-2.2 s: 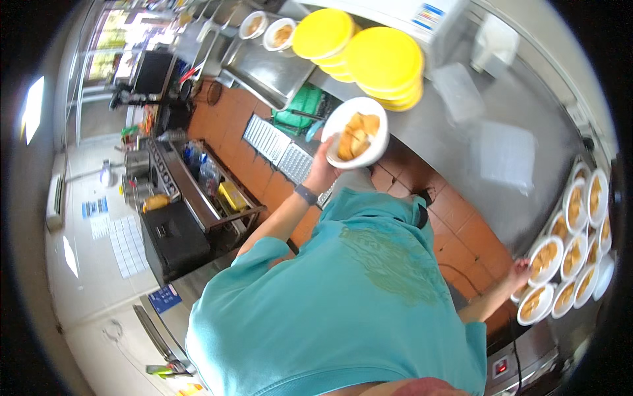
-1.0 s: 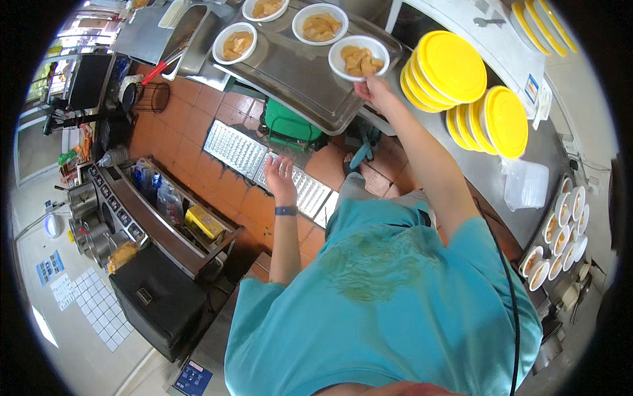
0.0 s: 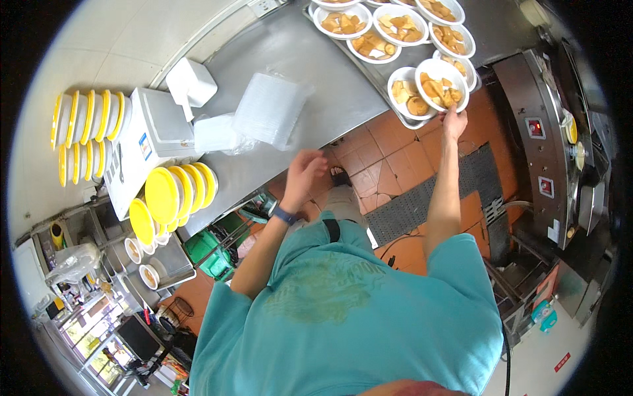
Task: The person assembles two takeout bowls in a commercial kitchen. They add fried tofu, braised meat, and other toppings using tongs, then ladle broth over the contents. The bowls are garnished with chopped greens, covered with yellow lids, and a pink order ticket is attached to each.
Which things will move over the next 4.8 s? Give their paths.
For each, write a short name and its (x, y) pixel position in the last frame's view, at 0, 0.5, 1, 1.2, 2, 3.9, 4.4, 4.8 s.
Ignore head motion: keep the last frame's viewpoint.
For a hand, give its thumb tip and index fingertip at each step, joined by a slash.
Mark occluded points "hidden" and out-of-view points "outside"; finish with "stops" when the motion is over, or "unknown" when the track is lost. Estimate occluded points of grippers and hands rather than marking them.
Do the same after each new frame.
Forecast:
white bowl of fried tofu: (441, 86) (300, 144) (208, 257) (185, 270) (159, 272) stops
white bowl of fried tofu: (400, 25) (400, 25) (422, 21) (429, 27) (191, 214) (170, 341) (148, 335) (143, 329)
left hand: (318, 158)/(321, 153) (273, 151)/(280, 145) (213, 272)/(215, 259) (190, 282)/(191, 274) (199, 292)/(200, 289) unknown
right hand: (453, 103)/(450, 104) (406, 63)/(390, 64) (419, 28)/(411, 30) (431, 38)/(424, 38) (205, 233)/(209, 216) (172, 331)/(176, 332) (150, 328)/(153, 328) (147, 324)/(149, 323)

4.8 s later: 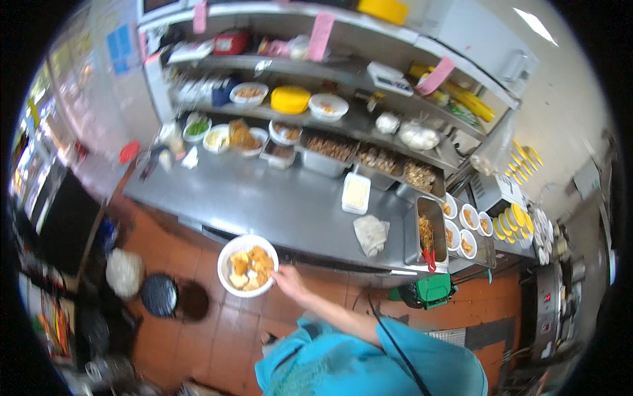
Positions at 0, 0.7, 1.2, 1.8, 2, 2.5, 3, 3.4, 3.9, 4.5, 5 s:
white bowl of fried tofu: (248, 265) (252, 214) (243, 193) (253, 189) (243, 192) (221, 203) (244, 200) (251, 196) (264, 197) (273, 190) (277, 192)
metal tongs with red handle: (427, 251) (427, 251) (427, 251) (427, 251) (427, 251) (427, 251) (431, 263) (439, 249) (284, 152) (300, 165) (330, 152)
left hand: (198, 302)/(198, 256) (181, 97)/(189, 81) (205, 67)/(212, 57) (204, 148)/(207, 150) (222, 188)/(227, 189) (207, 194)/(217, 203) (229, 191)/(236, 196) (237, 190)/(241, 192) (250, 190)/(251, 194) (257, 182)/(260, 188) (261, 182)/(268, 189)
right hand: (272, 272)/(269, 274) (266, 222)/(264, 226) (256, 203)/(255, 206) (268, 202)/(266, 203) (261, 200)/(259, 202) (304, 193)/(306, 194) (432, 270)/(441, 273) (431, 263)/(429, 263) (296, 160)/(303, 165) (309, 171)/(312, 180) (335, 159)/(346, 165)

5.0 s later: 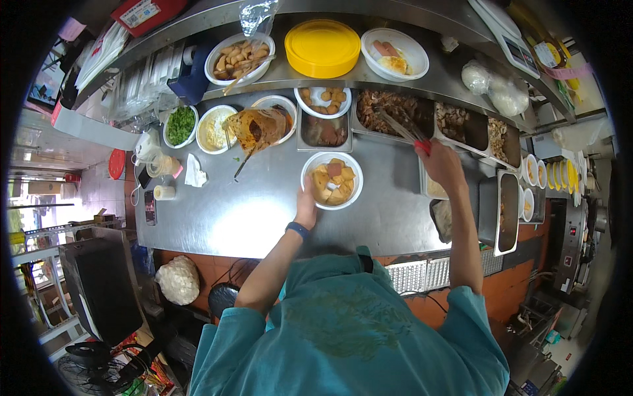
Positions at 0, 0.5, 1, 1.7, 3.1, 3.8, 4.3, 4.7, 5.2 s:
white bowl of fried tofu: (331, 180) (359, 177) (380, 172) (378, 173) (373, 193) (393, 204) (418, 191) (426, 199) (432, 204)
metal tongs with red handle: (405, 130) (392, 118) (421, 179) (388, 117) (407, 219) (443, 224) (481, 142) (460, 117) (474, 132)
left hand: (307, 176)/(315, 174) (334, 171)/(341, 171) (354, 160)/(363, 161) (354, 161)/(361, 160) (351, 181)/(357, 177) (373, 194)/(373, 187) (395, 188)/(400, 181) (406, 197)/(406, 190) (412, 199)/(416, 192)
right hand: (419, 146)/(431, 151) (404, 128)/(411, 134) (447, 201)/(451, 200) (395, 125)/(405, 127) (427, 255)/(435, 249) (461, 251)/(463, 248) (489, 156)/(491, 155) (471, 133)/(473, 120) (482, 147)/(483, 147)

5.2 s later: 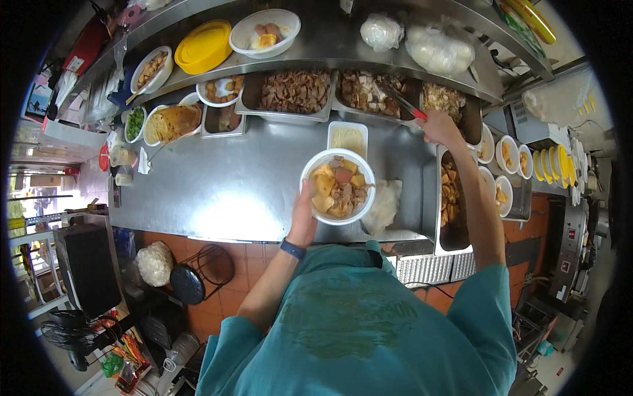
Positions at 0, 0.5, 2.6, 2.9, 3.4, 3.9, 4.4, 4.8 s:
white bowl of fried tofu: (337, 186) (364, 150) (382, 169) (390, 170) (392, 161) (402, 160) (396, 165) (391, 167)
metal tongs with red handle: (404, 102) (433, 148) (455, 132) (437, 125) (457, 138) (459, 169) (414, 188) (450, 163)
left hand: (303, 179)/(321, 174) (334, 140)/(345, 138) (352, 149)/(366, 151) (361, 152)/(373, 155) (365, 144)/(375, 147) (375, 140)/(385, 144) (365, 146)/(380, 149) (372, 147)/(373, 145)
right hand: (417, 120)/(423, 121) (448, 172)/(437, 177) (466, 145)/(477, 151) (442, 136)/(453, 140) (469, 154)/(469, 168) (475, 205)/(471, 204) (434, 222)/(442, 218) (461, 195)/(465, 196)

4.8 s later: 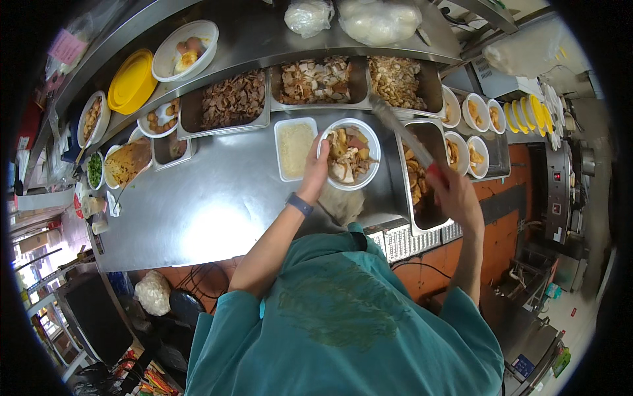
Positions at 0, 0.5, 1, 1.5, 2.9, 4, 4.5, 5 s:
white bowl of fried tofu: (349, 154) (356, 157) (361, 145) (359, 153) (346, 155) (295, 189) (227, 241) (228, 320)
metal tongs with red handle: (409, 141) (396, 88) (422, 148) (391, 171) (430, 126) (350, 121) (295, 109) hidden
left hand: (323, 139)/(326, 135) (327, 141)/(331, 138) (329, 129)/(340, 128) (331, 135)/(339, 131) (308, 139)/(328, 139) (251, 185)/(276, 173) (191, 256)/(213, 235) (237, 343)/(230, 328)
right hand: (428, 174)/(433, 173) (407, 103)/(414, 108) (442, 181)/(440, 180) (424, 204)/(431, 198) (450, 167)/(454, 160) (378, 146)/(387, 137) (257, 189)/(252, 183) (211, 299)/(215, 299)

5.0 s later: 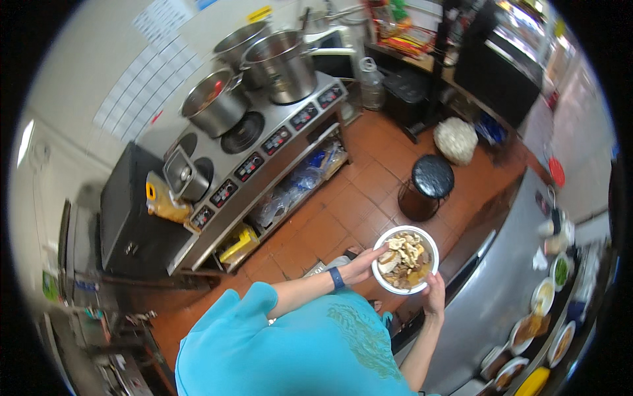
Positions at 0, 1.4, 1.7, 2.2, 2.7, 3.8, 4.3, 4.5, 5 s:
white bowl of fried tofu: (405, 259) (242, 158) (233, 147) (222, 137) (222, 131) (224, 135) (225, 136) stops
long metal tongs with red grips: (214, 93) (203, 86) (191, 85) (194, 83) (185, 81) (193, 93) (197, 95) (198, 92) (188, 86)
left hand: (387, 242)/(398, 246) (230, 171)/(236, 164) (221, 159)/(227, 155) (211, 148)/(218, 143) (209, 144)/(216, 137) (210, 147)/(218, 142) (211, 148)/(219, 142) stops
right hand: (431, 274)/(424, 266) (222, 89)/(225, 88) (223, 85)/(233, 75) (231, 80)/(240, 77) (236, 65)/(241, 62) (242, 89)/(244, 82) (243, 93)/(244, 87) (245, 89)/(248, 83) (225, 86)/(230, 81)

